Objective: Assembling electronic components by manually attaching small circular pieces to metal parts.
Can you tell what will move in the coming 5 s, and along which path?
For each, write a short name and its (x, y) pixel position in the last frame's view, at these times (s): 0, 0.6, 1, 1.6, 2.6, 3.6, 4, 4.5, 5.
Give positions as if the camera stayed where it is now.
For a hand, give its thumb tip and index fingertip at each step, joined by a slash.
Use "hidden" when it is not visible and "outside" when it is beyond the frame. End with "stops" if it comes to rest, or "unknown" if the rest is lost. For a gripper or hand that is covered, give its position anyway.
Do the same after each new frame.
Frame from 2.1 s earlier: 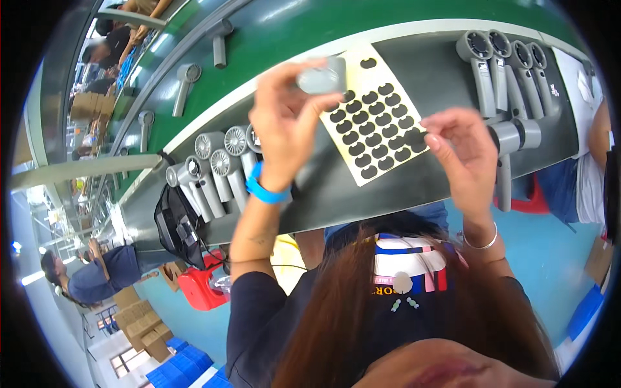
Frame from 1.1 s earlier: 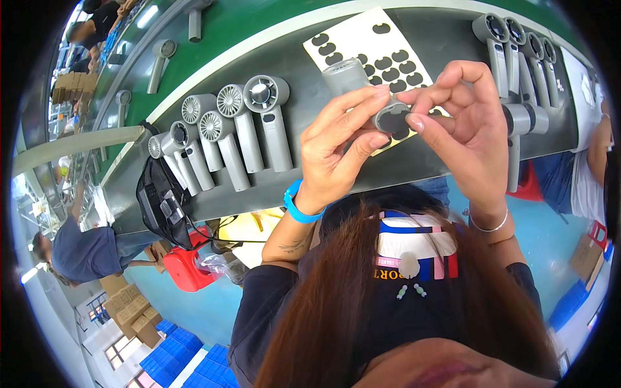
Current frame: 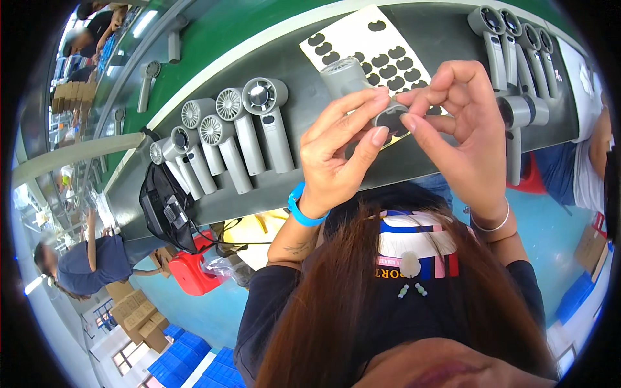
grey handheld fan: (359, 87) (338, 79) outside (128, 92) stops
grey handheld fan: (514, 134) (514, 134) (514, 134) (512, 122) (348, 73) (352, 83) (351, 84) (358, 84) (330, 62)
black oval sticker: (392, 121) (363, 121) hidden hidden hidden hidden hidden hidden hidden
black oval sticker: hidden hidden (393, 58) (384, 44) (405, 85) (392, 111) (391, 113) (396, 114) (328, 107)
left hand: (383, 129)/(383, 97) (356, 124)/(350, 103) outside (515, 170)/(518, 170) (370, 100)/(371, 69) (382, 126)/(386, 85) (384, 125)/(388, 88) (389, 128)/(393, 91) (337, 107)/(328, 85)
right hand: (412, 119)/(429, 83) (419, 80)/(431, 49) (400, 55)/(403, 48) (393, 45)/(396, 40) (423, 82)/(439, 42) (409, 110)/(426, 73) (409, 112)/(425, 76) (415, 113)/(432, 74) (404, 89)/(419, 61)

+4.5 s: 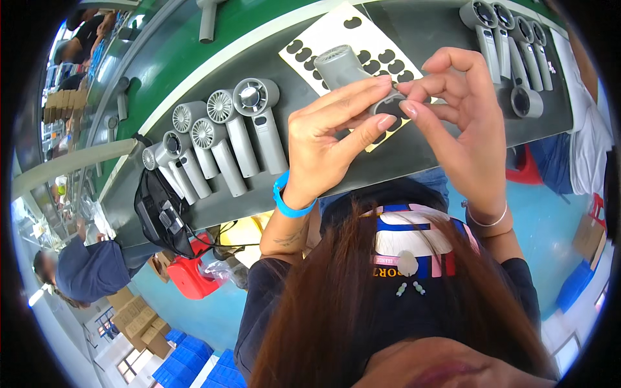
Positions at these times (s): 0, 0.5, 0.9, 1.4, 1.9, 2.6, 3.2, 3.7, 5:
grey handheld fan: (355, 78) (326, 57) outside (203, 17) stops
grey handheld fan: (483, 35) (483, 35) (483, 35) (483, 33) (450, 12) (319, 67) (318, 63) (333, 69) (327, 73)
pale yellow sheet of black stickers: (351, 72) (351, 72) (361, 55) (353, 48) (353, 54) (366, 71) stops
black oval sticker: (391, 108) (321, 103) hidden hidden hidden hidden hidden hidden hidden
black oval sticker: hidden hidden hidden hidden hidden (393, 61) (421, 44) (379, 96) (378, 97)
left hand: (385, 122)/(387, 85) (331, 103)/(321, 80) outside (480, 66)/(489, 68) (440, 31)/(443, 5) (345, 90)/(319, 62) (357, 96)/(342, 61) (373, 113)/(370, 69) (375, 109)/(371, 73)
right hand: (411, 106)/(427, 67) (398, 83)/(413, 54) (363, 88)/(357, 56) (392, 82)/(389, 69) (391, 86)/(386, 66) (402, 59)/(404, 52) (426, 44)/(426, 40) (396, 92)/(415, 49) (394, 95)/(413, 59)

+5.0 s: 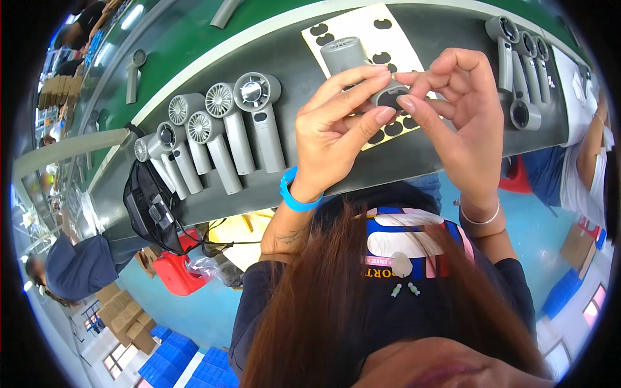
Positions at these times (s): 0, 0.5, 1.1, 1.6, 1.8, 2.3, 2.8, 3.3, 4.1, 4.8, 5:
grey handheld fan: (357, 70) (345, 45) outside outside stops
grey handheld fan: hidden hidden outside outside outside outside outside (409, 65) stops
black oval sticker: (392, 99) (371, 96) hidden hidden hidden hidden hidden hidden hidden hidden hidden
black oval sticker: hidden hidden (381, 57) (381, 57) (379, 57) (387, 72) (401, 72) (423, 101) (423, 103) stops
left hand: (387, 111)/(386, 75) (369, 98)/(365, 69) outside (362, 90)/(361, 40) (360, 91)/(359, 41) outside outside (394, 106)/(396, 70) (407, 115)/(415, 79) (415, 119)/(418, 81) (416, 119)/(416, 83)
right hand: (409, 99)/(431, 65) (418, 66)/(446, 31) (378, 118)/(367, 79) (390, 58)/(391, 52) (386, 53)/(391, 51) (392, 86)/(392, 80) (408, 73)/(413, 67) (440, 103)/(460, 71) (442, 105)/(464, 75) (440, 106)/(462, 75) (439, 105)/(466, 72)

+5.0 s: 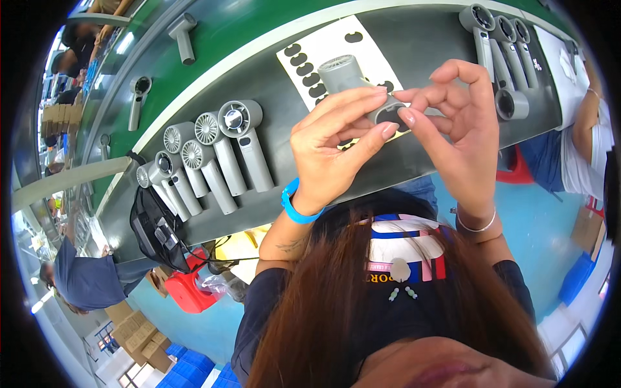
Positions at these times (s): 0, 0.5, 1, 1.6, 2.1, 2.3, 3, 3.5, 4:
grey handheld fan: (356, 84) (357, 85) (306, 23) outside outside stops
grey handheld fan: (507, 89) (507, 89) (507, 89) (507, 89) (507, 89) (507, 89) (505, 83) (456, 94) (405, 74)
black oval sticker: (391, 117) (391, 121) (319, 56) hidden hidden hidden hidden hidden hidden
left hand: (388, 129)/(382, 94) (384, 134)/(383, 103) (329, 59)/(314, 37) (305, 1)/outside (379, 129)/(361, 78) (380, 130)/(363, 78) (514, 119)/(530, 108) (420, 135)/(448, 136) (328, 100)/(326, 81)
right hand: (407, 113)/(431, 74) (407, 115)/(439, 78) (370, 115)/(360, 85) (371, 123)/(356, 98) (394, 87)/(397, 81) (395, 88)/(399, 83) (413, 124)/(414, 108) (522, 98)/(490, 56) (395, 45)/outside

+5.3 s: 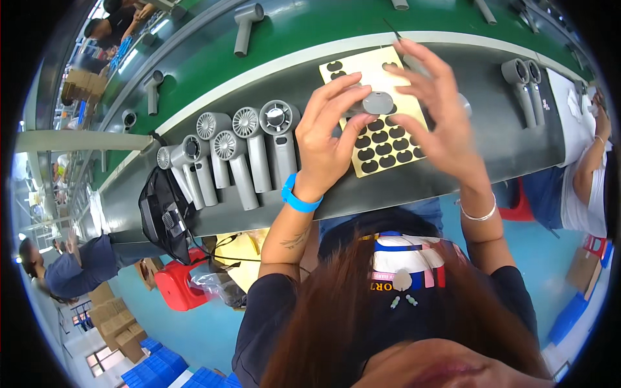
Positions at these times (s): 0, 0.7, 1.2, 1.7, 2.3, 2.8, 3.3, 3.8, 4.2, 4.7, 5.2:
grey handheld fan: (439, 85) (430, 81) (430, 81) (430, 81) (430, 81) (430, 81) (481, 92) (483, 97) stops
grey handheld fan: (377, 103) (354, 112) (354, 111) (355, 110) (358, 108) (342, 104) (278, 11) (246, 26) stops
grey handheld fan: hidden hidden hidden hidden hidden (310, 10) (310, 10) (310, 10) (310, 10) (310, 10) (289, 11)
black oval sticker: (392, 29) (381, 135) (382, 137) (382, 138) (386, 138) (357, 132) (284, 17) hidden hidden hidden hidden
black oval sticker: hidden hidden hidden hidden hidden hidden (407, 130) (399, 119) (393, 111) (396, 117) (422, 111)
left hand: (370, 116)/(368, 88) (370, 151)/(371, 114) (374, 152)/(373, 117) (371, 150)/(373, 118) (377, 149)/(379, 122) (352, 141)/(358, 113) (296, 18)/(294, 11) (314, 59)/(316, 40) (363, 139)/(380, 110) (322, 49)/(314, 40) (266, 0)/outside
right hand: (399, 115)/(403, 50) (400, 132)/(418, 80) (403, 132)/(421, 86) (403, 133)/(419, 90) (405, 136)/(422, 92) (370, 140)/(370, 94) (478, 111)/(483, 80) (398, 108)/(395, 94) (400, 107)/(402, 97) (408, 113)/(410, 109) (432, 108)/(434, 105)

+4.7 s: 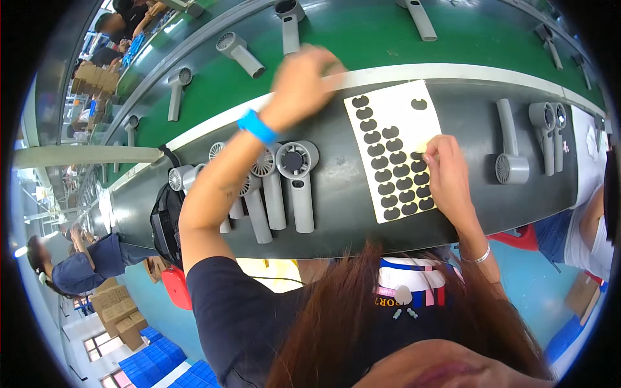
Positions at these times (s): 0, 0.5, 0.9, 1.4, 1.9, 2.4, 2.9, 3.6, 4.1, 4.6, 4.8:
grey handheld fan: (289, 22) (306, 41) (415, 182) (416, 189) (417, 191) (417, 192) (419, 188) (284, 37) (264, 15) hidden hidden
grey handheld fan: (417, 15) (417, 15) (417, 15) (417, 15) (417, 15) (417, 15) (417, 15) (417, 15) (417, 15) (299, 24) (335, 118)
black oval sticker: (417, 155) (446, 157) (428, 196) (430, 211) (429, 209) (428, 210) (428, 209) hidden hidden hidden hidden
black oval sticker: (417, 164) (417, 164) (417, 164) (417, 164) (417, 164) (417, 164) (417, 164) (417, 164) (413, 144) (408, 127) (415, 151)
left hand: (343, 76)/(334, 63) (279, 18)/(264, 4) (406, 202)/(413, 175) (412, 220)/(424, 191) (422, 230)/(428, 196) (421, 231)/(430, 199) (422, 228)/(430, 200) (258, 35)/(256, 30) (269, 50)/(277, 32) (320, 25)/(303, 4) (352, 95)/(335, 58)
right hand: (430, 156)/(433, 153) (458, 160)/(460, 157) (447, 207)/(471, 179) (448, 219)/(474, 195) (448, 225)/(476, 203) (447, 225)/(473, 204) (447, 220)/(472, 200) (427, 158)/(429, 146) (401, 136)/(405, 130) (415, 123)/(419, 120) (420, 132)/(422, 130)

